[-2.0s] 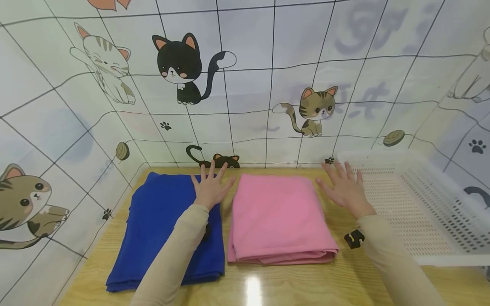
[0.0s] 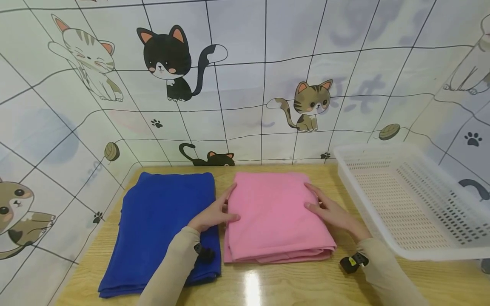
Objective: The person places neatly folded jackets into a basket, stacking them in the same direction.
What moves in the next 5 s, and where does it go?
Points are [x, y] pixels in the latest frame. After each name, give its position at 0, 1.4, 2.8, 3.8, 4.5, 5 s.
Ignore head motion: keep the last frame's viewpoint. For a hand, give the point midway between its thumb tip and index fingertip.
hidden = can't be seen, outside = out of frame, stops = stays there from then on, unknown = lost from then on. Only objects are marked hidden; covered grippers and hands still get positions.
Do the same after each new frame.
folded pink jacket: [276, 215] [280, 205] [314, 198] [358, 187] [388, 185] [414, 184]
left hand: [241, 200] [245, 191] [274, 183] [314, 171] [348, 175] [373, 183]
right hand: [309, 193] [314, 183] [352, 174] [399, 162] [431, 161] unknown

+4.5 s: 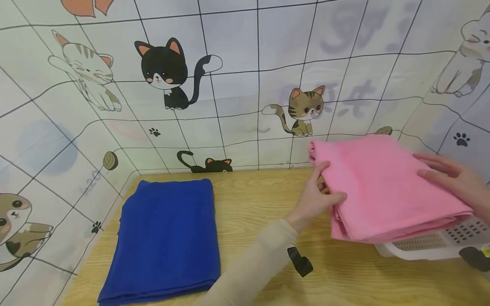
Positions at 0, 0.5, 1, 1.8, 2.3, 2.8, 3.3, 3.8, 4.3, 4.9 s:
folded pink jacket: [381, 186] [406, 183] [411, 189] [410, 192] [409, 197] [405, 204] stops
left hand: [342, 177] [366, 184] [374, 189] [378, 191] [378, 192] [355, 192] [335, 192] [304, 187] [284, 183] [268, 182]

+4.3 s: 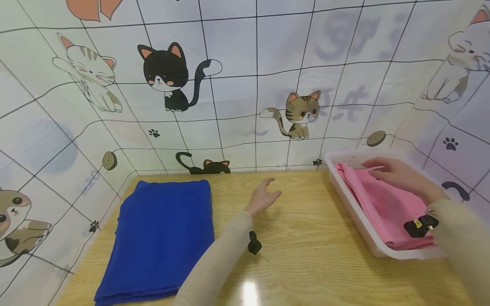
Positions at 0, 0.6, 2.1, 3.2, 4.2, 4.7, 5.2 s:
left hand: [281, 184] [266, 183] [237, 180] [218, 185] [184, 198] [163, 200] [140, 206]
right hand: [369, 170] [350, 169] [305, 180] [265, 204] [234, 212] [224, 214] [225, 216]

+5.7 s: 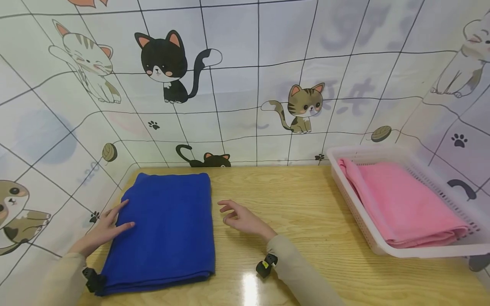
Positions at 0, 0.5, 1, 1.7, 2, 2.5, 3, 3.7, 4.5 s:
folded blue jacket: [161, 229] [161, 229] [162, 229] [170, 231] [173, 231] [183, 227] [186, 225] [201, 221] [230, 208]
left hand: [132, 212] [133, 218] [133, 219] [136, 222] [139, 224] [149, 221] [153, 214] [169, 207] [196, 193]
right hand: [223, 212] [220, 213] [208, 211] [208, 211] [211, 209] [214, 201] [217, 202] [234, 198] [262, 188]

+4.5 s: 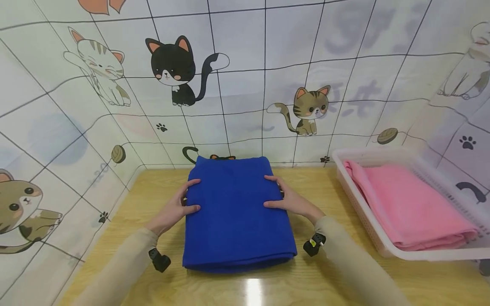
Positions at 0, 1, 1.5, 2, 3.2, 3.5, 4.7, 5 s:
folded blue jacket: [236, 209] [259, 208] [275, 203] [291, 199] [343, 183] [357, 182] [421, 192] [428, 194]
left hand: [203, 194] [224, 190] [241, 185] [256, 179] [299, 158] [313, 155] [371, 166] [381, 173]
right hand: [268, 189] [293, 187] [311, 183] [326, 177] [376, 154] [387, 151] [443, 159] [445, 159]

